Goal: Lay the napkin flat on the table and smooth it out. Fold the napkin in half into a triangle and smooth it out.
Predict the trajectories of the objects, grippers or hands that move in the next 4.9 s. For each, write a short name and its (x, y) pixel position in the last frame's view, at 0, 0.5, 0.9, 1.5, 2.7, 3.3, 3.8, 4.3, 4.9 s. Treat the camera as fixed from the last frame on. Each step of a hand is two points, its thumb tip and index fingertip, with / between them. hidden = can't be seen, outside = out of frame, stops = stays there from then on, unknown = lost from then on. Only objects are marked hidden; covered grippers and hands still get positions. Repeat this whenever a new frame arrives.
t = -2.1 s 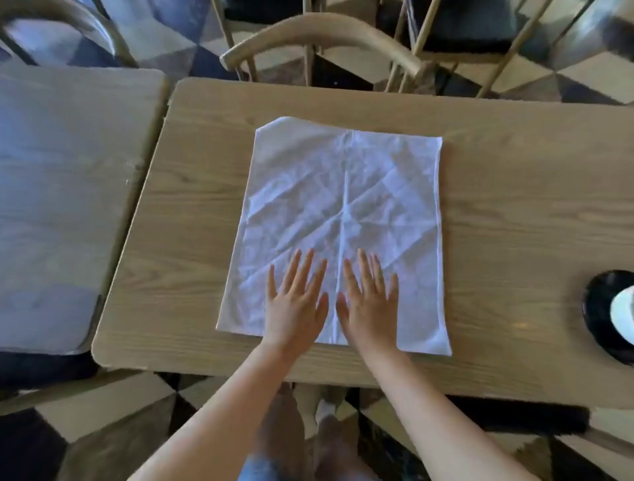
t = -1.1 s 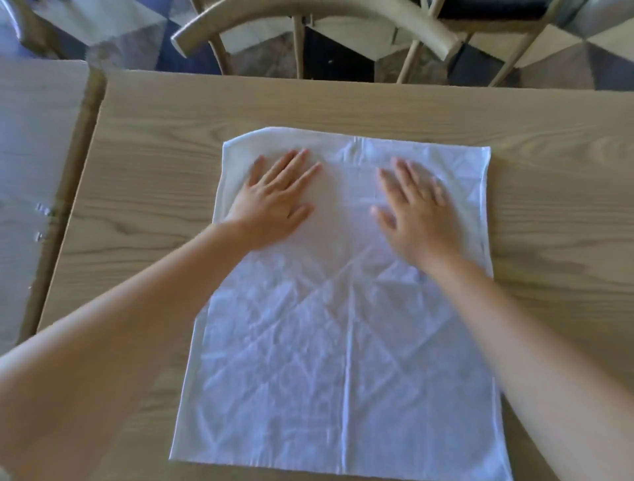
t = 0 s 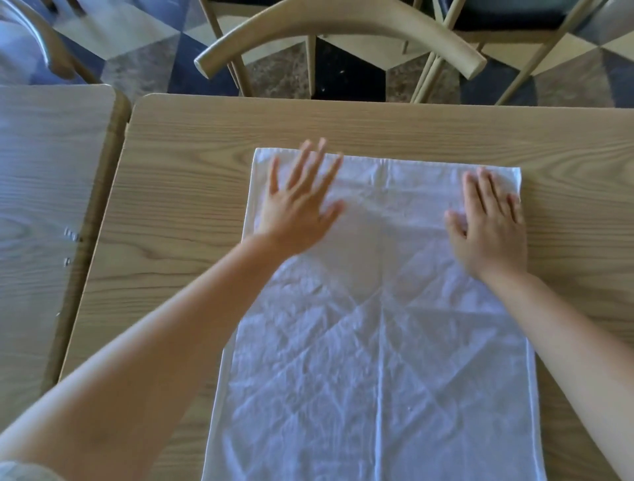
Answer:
white cloth napkin: (380, 312) (380, 312) (380, 312) (380, 312) (341, 314) (338, 307) (329, 308) (337, 321) (337, 321)
left hand: (337, 196)/(333, 151) (313, 229)/(282, 181) (379, 419)/(368, 359) outside/(363, 413) (279, 419)/(281, 429) (235, 369)/(230, 381) (234, 374)/(222, 361) (273, 460)/(256, 405) (289, 286)/(288, 243)
right hand: (450, 213)/(470, 175) (440, 250)/(456, 202) outside/(461, 418) outside (339, 267)/(338, 273) (262, 228)/(270, 228) (259, 230)/(266, 209) (288, 360)/(279, 315) (313, 336)/(320, 292)

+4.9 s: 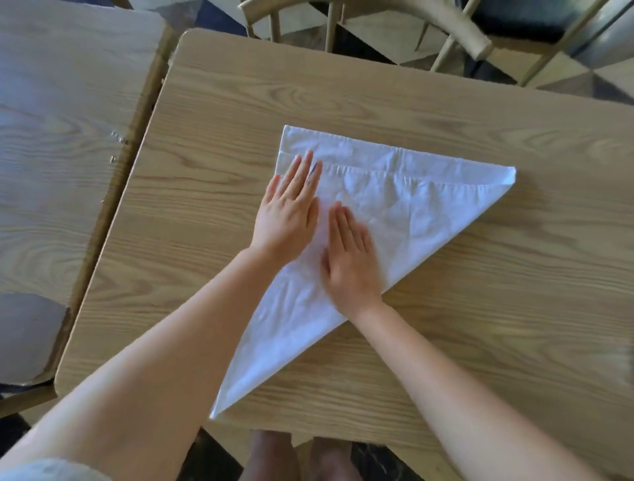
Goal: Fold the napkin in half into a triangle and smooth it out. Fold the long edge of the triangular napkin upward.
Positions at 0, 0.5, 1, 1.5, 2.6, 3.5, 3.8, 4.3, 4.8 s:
white cloth napkin: (342, 228) (342, 228) (342, 228) (351, 232) (344, 247) (343, 250) (344, 251) (326, 282) (330, 309)
left hand: (308, 200)/(311, 164) (323, 213)/(313, 171) (341, 159)/(345, 117) (338, 164)/(335, 129) (396, 205)/(399, 168) (344, 159)/(306, 135) (349, 168)/(314, 134) (376, 228)/(369, 175) (397, 264)/(391, 205)
right hand: (324, 245)/(333, 210) (470, 213)/(504, 194) (444, 175)/(456, 138) (465, 177)/(471, 149) (398, 199)/(404, 165) (477, 198)/(490, 173) (495, 200)/(492, 202) (491, 350)/(495, 342) (503, 436)/(498, 415)

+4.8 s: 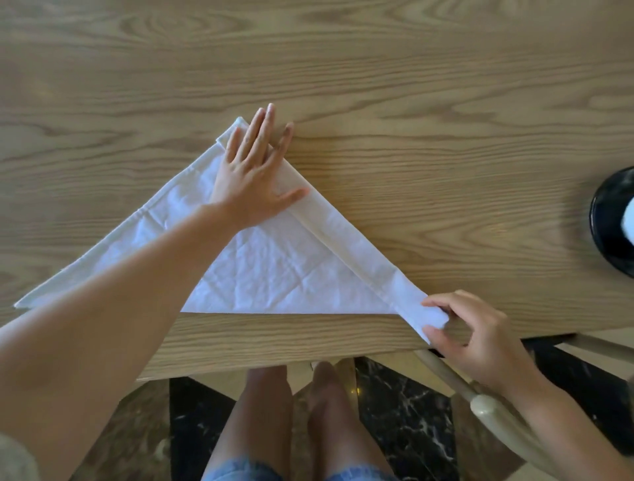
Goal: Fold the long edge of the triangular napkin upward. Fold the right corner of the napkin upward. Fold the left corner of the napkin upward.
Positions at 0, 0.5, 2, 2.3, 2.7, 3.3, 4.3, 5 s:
white cloth napkin: (248, 248) (223, 249) (189, 234) (200, 243) (198, 238) (198, 238) (198, 238) (215, 236)
left hand: (305, 185)/(286, 124) (242, 166)/(237, 134) (274, 207)/(269, 162) (282, 215)/(269, 160) (283, 221)/(271, 159) (272, 205)/(270, 160) (280, 311)/(288, 273) (75, 303)/(50, 279)
right hand: (425, 323)/(421, 306) (348, 230)/(347, 229) (261, 152)/(261, 129) (314, 202)/(318, 174) (307, 206)/(318, 165) (269, 316)/(254, 274) (244, 161)/(234, 117) (239, 161)/(235, 118)

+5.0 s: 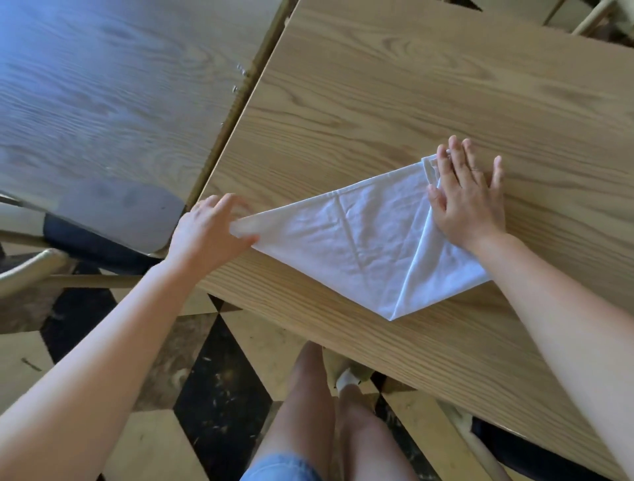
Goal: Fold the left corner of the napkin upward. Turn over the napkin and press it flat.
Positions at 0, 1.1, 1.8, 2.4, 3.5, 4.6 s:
white cloth napkin: (386, 238) (413, 238) (417, 233) (423, 236) (419, 235) (432, 217)
left hand: (252, 235)/(244, 208) (364, 155)/(392, 176) (388, 235)/(387, 198) (408, 258)/(416, 222) (381, 188)/(375, 157) (404, 166)/(403, 171)
right hand: (432, 185)/(444, 148) (421, 169)/(416, 170) (448, 158)/(462, 140) (431, 176)/(427, 141) (462, 183)/(487, 148) (487, 180)/(485, 177)

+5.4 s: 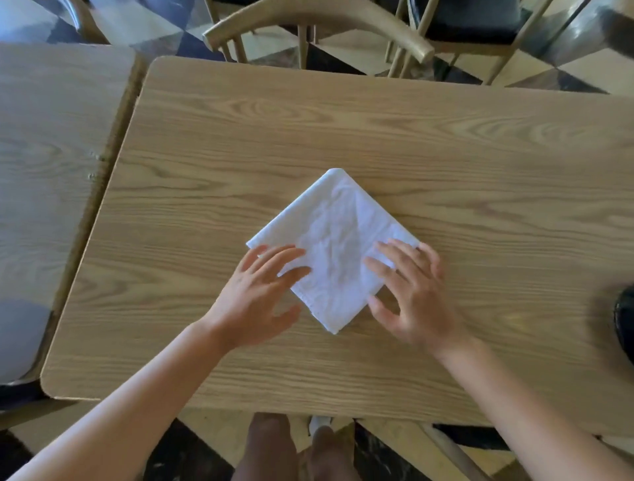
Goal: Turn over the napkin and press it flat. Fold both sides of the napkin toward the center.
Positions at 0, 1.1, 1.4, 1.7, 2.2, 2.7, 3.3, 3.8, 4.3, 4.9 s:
white cloth napkin: (335, 248) (336, 279) (336, 279) (337, 274) (337, 294) (344, 259) (347, 254) stops
left hand: (300, 304)/(308, 272) (322, 366)/(320, 321) (325, 344)/(319, 328) (293, 313)/(309, 313) (289, 332)/(302, 328) (310, 248)/(313, 238) (314, 245)/(314, 227) (341, 254)/(346, 225) (352, 268)/(347, 229) (317, 276)/(321, 238)
right hand: (366, 295)/(363, 262) (363, 353)/(360, 318) (352, 328)/(361, 323) (376, 304)/(366, 309) (386, 327)/(375, 321) (387, 257)/(390, 261) (392, 249)/(399, 255) (355, 249)/(359, 218) (379, 270)/(386, 234) (377, 269)/(389, 234)

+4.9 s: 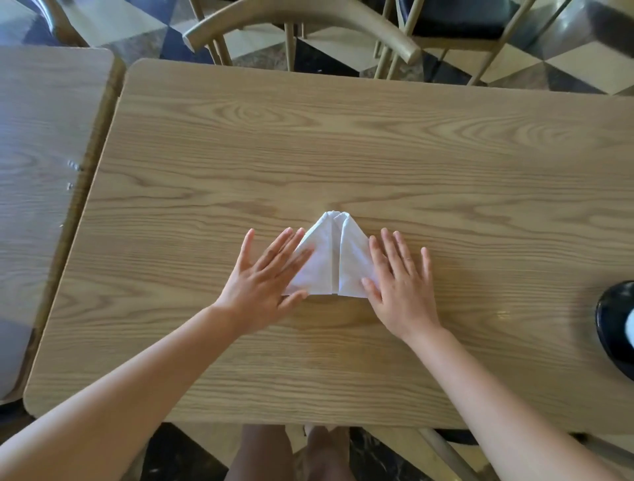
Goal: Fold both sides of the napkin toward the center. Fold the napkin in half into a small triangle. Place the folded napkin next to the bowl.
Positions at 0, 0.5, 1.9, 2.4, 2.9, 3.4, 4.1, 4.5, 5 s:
white cloth napkin: (336, 263) (339, 265) (304, 267) (300, 274) (299, 274) (305, 283) (305, 283) (305, 283) (317, 290)
left hand: (304, 286)/(307, 246) (332, 232)/(343, 242) (313, 231)/(310, 228) (272, 276)/(269, 270) (255, 274)/(257, 273) (295, 274)/(280, 241) (292, 294)/(287, 258) (295, 298)/(290, 259) (301, 297)/(303, 290)
right hand: (364, 277)/(376, 240) (391, 291)/(402, 288) (258, 292)/(252, 287) (331, 240)/(310, 233) (317, 234)/(313, 239) (302, 248)/(297, 225) (302, 310)/(300, 251) (301, 314)/(299, 250) (327, 314)/(348, 269)

